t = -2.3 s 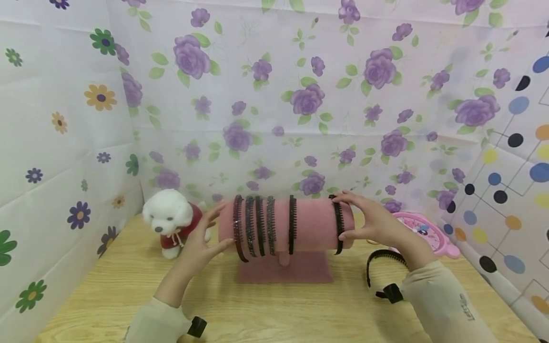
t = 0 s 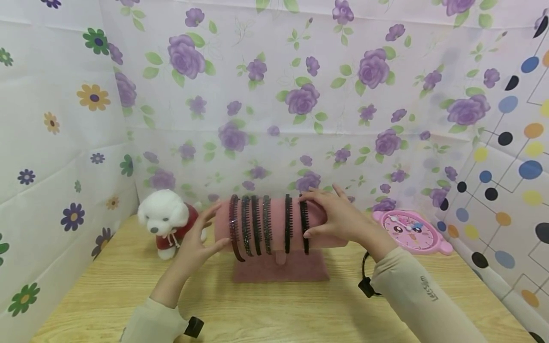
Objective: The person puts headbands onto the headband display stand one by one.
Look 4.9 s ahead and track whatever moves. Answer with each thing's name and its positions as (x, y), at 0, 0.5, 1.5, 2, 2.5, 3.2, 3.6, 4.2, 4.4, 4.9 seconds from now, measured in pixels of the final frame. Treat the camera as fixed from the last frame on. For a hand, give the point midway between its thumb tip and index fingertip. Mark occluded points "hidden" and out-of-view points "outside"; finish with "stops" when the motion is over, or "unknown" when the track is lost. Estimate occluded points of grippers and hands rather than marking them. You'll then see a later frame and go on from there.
right hand: (297, 217) (293, 216) (297, 217) (310, 217) (335, 215) (369, 222) (380, 232) (389, 242) (391, 245) (399, 256)

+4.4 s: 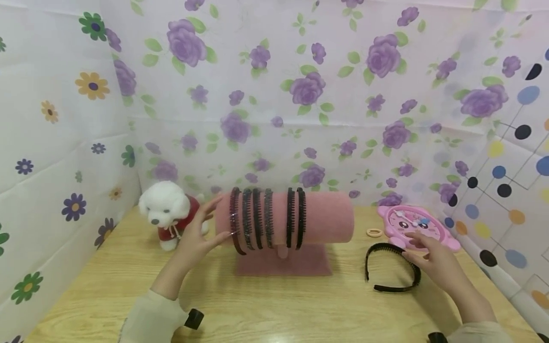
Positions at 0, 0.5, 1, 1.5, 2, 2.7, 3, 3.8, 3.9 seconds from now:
dark patterned toothed headband: (393, 265) (393, 265) (392, 265) (394, 267) (396, 267) (394, 257) (392, 255) (388, 244) (387, 242)
right hand: (396, 242) (403, 253) (406, 260) (406, 261) (410, 257) (406, 246) (404, 243) (401, 230) (400, 229)

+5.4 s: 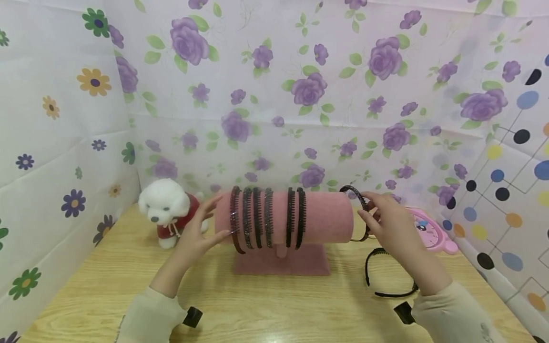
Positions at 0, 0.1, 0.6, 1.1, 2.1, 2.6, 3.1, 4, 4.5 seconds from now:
dark patterned toothed headband: (359, 212) (357, 212) (350, 215) (347, 216) (349, 217) (349, 217) (348, 216) (335, 216) (333, 217)
right hand: (354, 201) (351, 202) (344, 205) (340, 203) (340, 205) (339, 204) (339, 198) (329, 198) (325, 201)

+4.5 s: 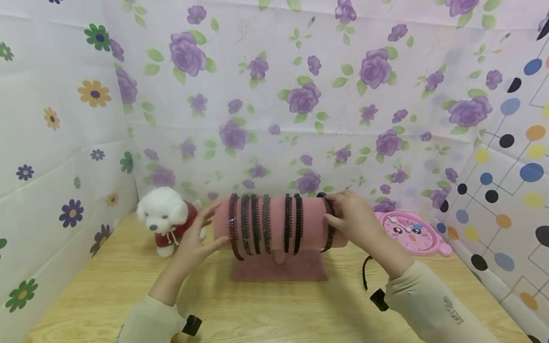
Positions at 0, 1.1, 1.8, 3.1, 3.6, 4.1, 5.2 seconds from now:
dark patterned toothed headband: (329, 220) (326, 221) (317, 221) (308, 222) stops
right hand: (321, 205) (316, 217) (308, 217) (300, 217) (311, 215) (325, 214) (363, 227)

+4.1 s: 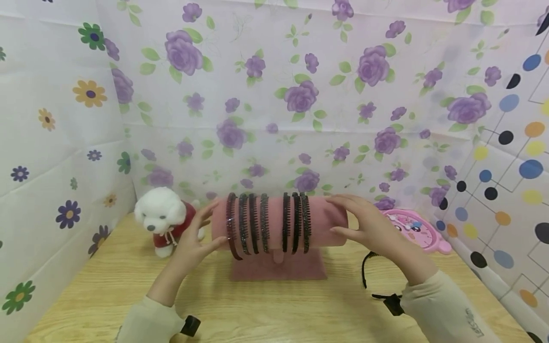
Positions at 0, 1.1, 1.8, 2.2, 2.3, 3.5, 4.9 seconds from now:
right hand: (323, 213) (362, 225) (381, 235) (385, 243) (386, 245) (400, 267) (390, 260)

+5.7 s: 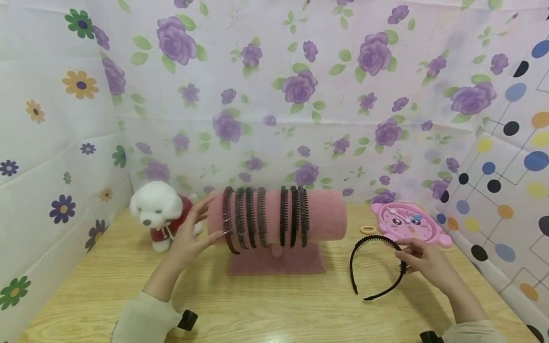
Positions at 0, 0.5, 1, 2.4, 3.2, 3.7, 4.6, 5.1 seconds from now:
plain black toothed headband: (377, 267) (377, 250) (374, 235) (352, 215) (341, 216) stops
right hand: (389, 246) (389, 236) (381, 222) (346, 204) (336, 205) (334, 206) (331, 210) (329, 210)

